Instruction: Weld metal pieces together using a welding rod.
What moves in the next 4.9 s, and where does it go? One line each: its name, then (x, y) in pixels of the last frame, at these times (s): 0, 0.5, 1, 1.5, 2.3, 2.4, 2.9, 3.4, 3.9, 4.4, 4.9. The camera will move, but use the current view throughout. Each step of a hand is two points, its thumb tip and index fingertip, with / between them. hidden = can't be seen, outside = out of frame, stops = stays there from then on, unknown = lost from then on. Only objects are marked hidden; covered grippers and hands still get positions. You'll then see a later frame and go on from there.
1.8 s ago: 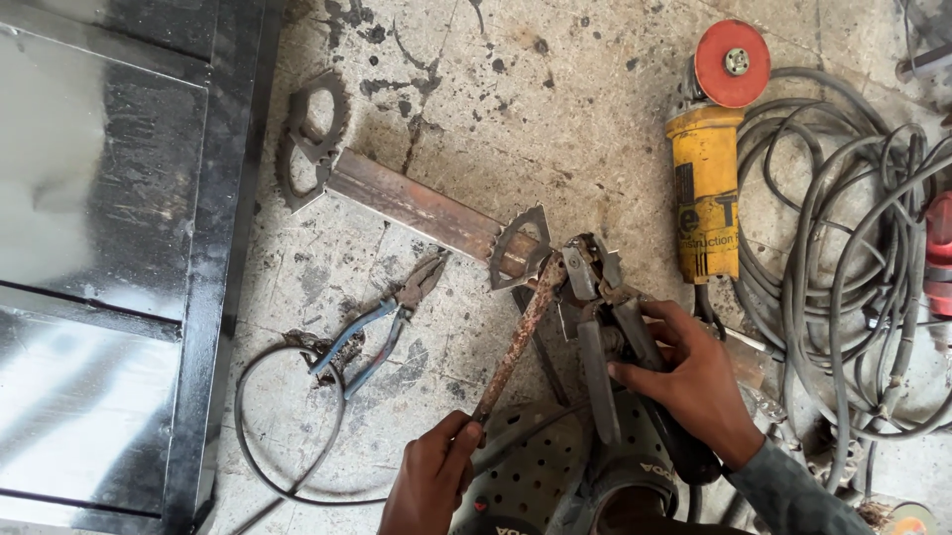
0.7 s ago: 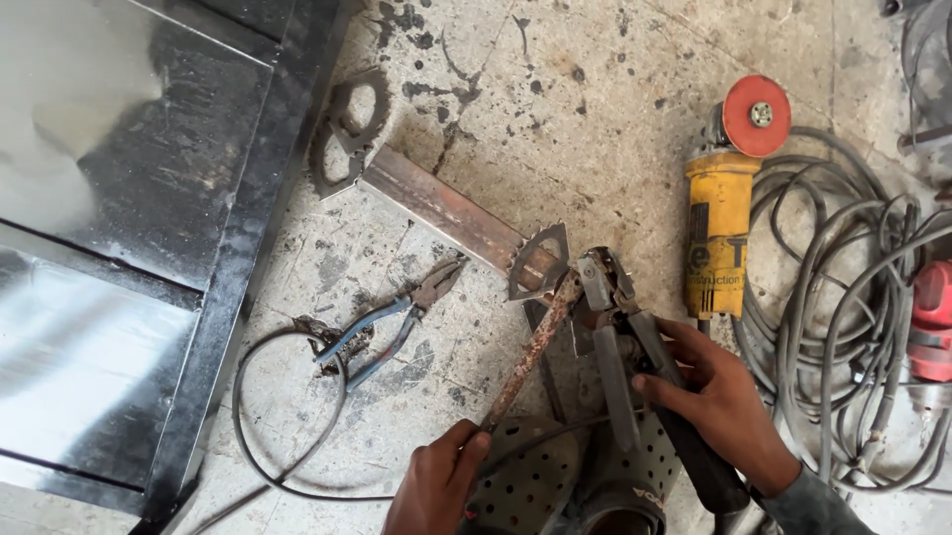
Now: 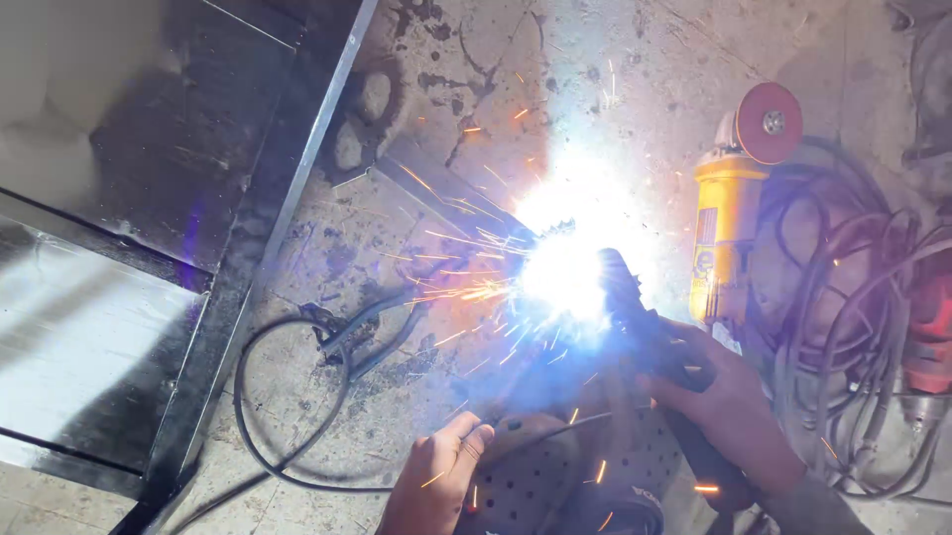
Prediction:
black welding electrode holder: (660, 372) (654, 373) (645, 374) (648, 370) (664, 354) (665, 349) (666, 360) (672, 349) (675, 332) (681, 340) (677, 341)
rusty metal rod: (513, 386) (517, 388) (508, 391) (507, 391) (503, 393) (504, 391) (503, 392) (500, 392) (499, 389) (498, 397) (492, 393)
left hand: (486, 424)/(480, 447) (478, 435)/(477, 447) (476, 428)/(476, 450) (478, 425)/(476, 456) (481, 425)/(475, 447) (478, 425)/(475, 449) (476, 429)/(471, 451) (473, 427)/(468, 451) (473, 429)/(478, 432) (470, 443)/(470, 432) (470, 433)/(470, 440)
right hand: (640, 384)/(657, 326) (646, 393)/(656, 336) (638, 408)/(650, 351) (643, 397)/(651, 329) (656, 382)/(644, 303) (649, 382)/(633, 304) (647, 380)/(646, 319) (653, 373)/(649, 315) (656, 356)/(644, 291) (677, 366)/(663, 329) (667, 370)/(638, 320)

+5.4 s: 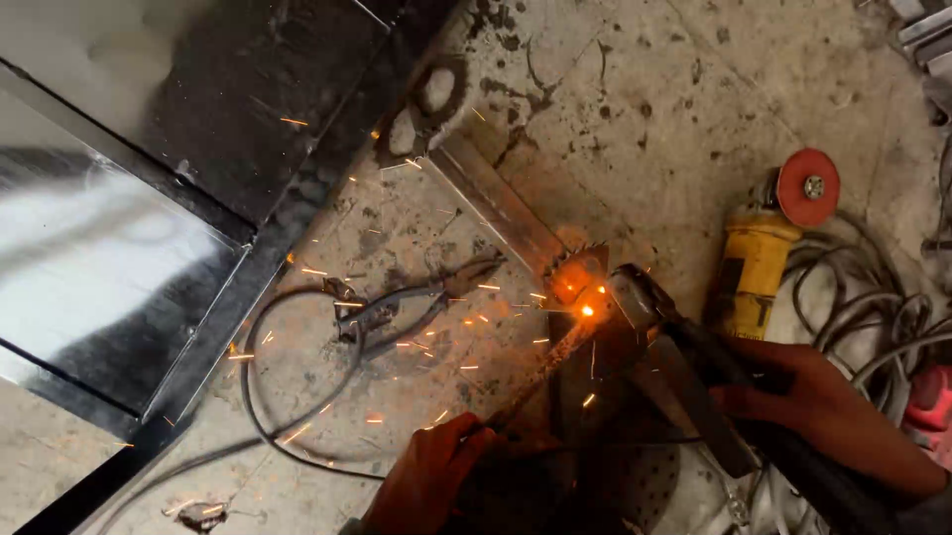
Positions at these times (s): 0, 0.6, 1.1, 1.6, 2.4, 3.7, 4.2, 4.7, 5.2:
black welding electrode holder: (714, 374) (719, 384) (700, 384) (702, 387) (822, 424) (674, 415) (660, 410) (743, 459) (748, 443)
rusty metal rod: (518, 398) (518, 398) (517, 404) (517, 402) (515, 403) (488, 372) (486, 381) (481, 406) (481, 406)
left hand: (482, 440)/(480, 437) (487, 428)/(485, 439) (488, 431)/(486, 441) (491, 427)/(479, 440) (489, 446)/(483, 452) (480, 416)/(486, 366) (474, 421)/(472, 393) outside/(735, 493) (791, 456)/(788, 468)
right hand: (707, 391)/(700, 349) (678, 403)/(670, 342) (699, 408)/(692, 365) (683, 404)/(684, 351) (827, 447)/(795, 422) (678, 428)/(695, 373) (656, 429)/(685, 366) (759, 486)/(755, 411) (759, 448)/(764, 397)

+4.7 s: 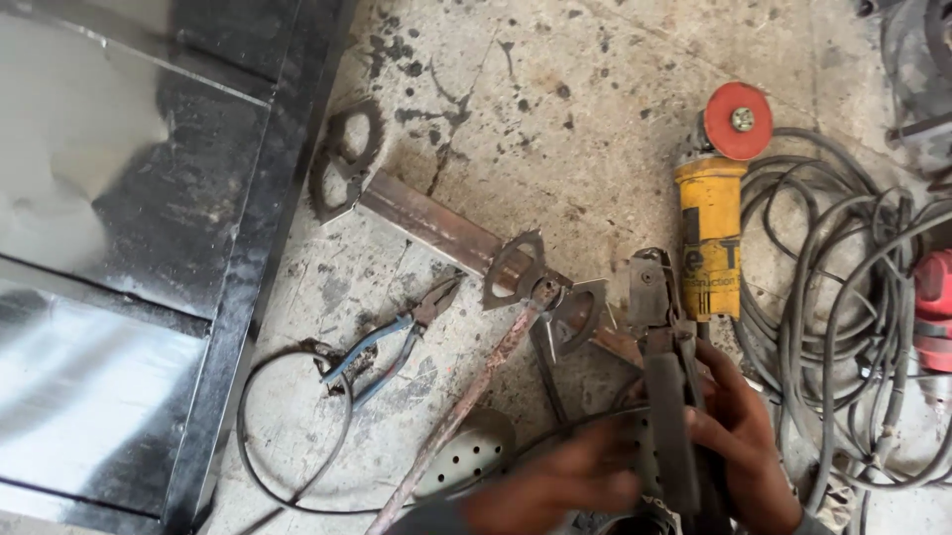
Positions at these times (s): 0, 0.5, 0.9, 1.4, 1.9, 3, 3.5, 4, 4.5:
black welding electrode holder: (672, 389) (691, 373) (686, 374) (636, 406) (622, 401) (611, 390) (609, 390) (601, 392) (611, 400)
left hand: (632, 476)/(661, 423) (725, 372)/(732, 383) (730, 381)/(736, 389) (701, 507)/(704, 501) (662, 484)/(660, 466) (646, 486)/(656, 457) (647, 477)/(652, 458) (653, 485)/(659, 460) (644, 489)/(660, 465)
right hand: (685, 409)/(676, 343) (701, 373)/(695, 326) (706, 382)/(696, 337) (662, 443)/(667, 390) (626, 429)/(641, 369) (625, 427)/(637, 359) (621, 422)/(637, 365) (622, 430)/(633, 367) (630, 435)/(635, 368)

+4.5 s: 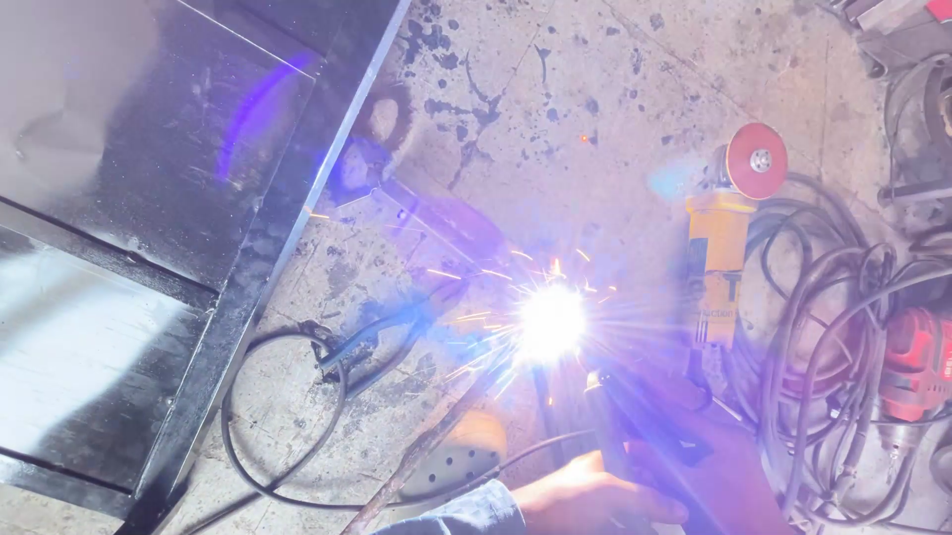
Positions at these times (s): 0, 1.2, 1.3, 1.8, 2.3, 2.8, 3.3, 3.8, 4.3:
black welding electrode holder: (631, 416) (625, 409) (625, 410) (603, 409) (614, 403) (608, 403) (620, 398) (618, 381) (608, 393)
left hand: (663, 514)/(677, 490) (622, 525)/(656, 504) (614, 522)/(660, 510) (648, 510)/(648, 481) (652, 502)/(643, 498) (656, 513)/(656, 499) (637, 448)/(637, 449) (634, 439)/(619, 445) (634, 438)/(642, 449)
right hand: (643, 454)/(656, 387) (639, 451)/(656, 394) (639, 451)/(656, 394) (616, 447)/(635, 381) (620, 439)/(631, 375) (625, 445)/(644, 380) (623, 430)/(639, 374) (628, 420)/(648, 363) (616, 430)/(634, 371)

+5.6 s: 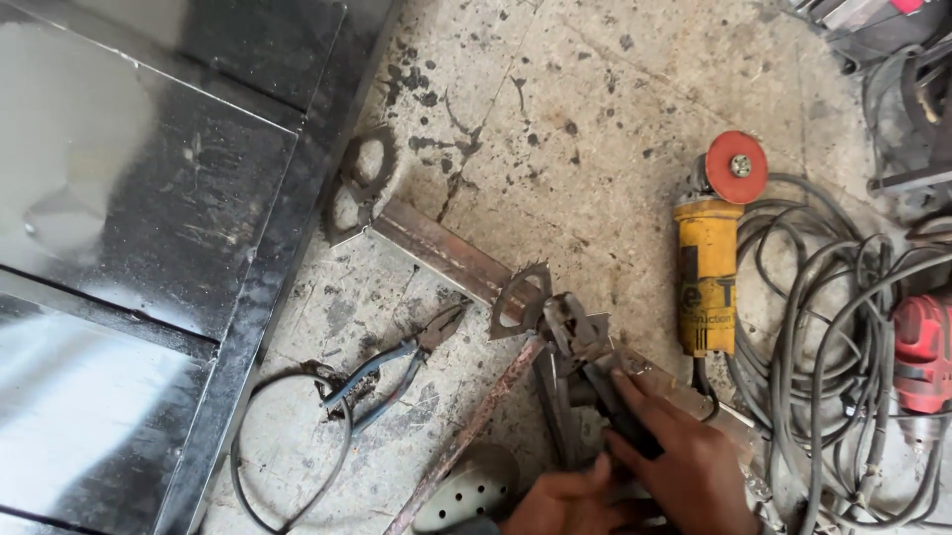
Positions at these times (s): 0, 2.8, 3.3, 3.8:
black welding electrode holder: (610, 395) (744, 413) (791, 441) outside
left hand: (609, 452)/(664, 474) (750, 443)/(726, 435) (778, 460)/(758, 467) outside

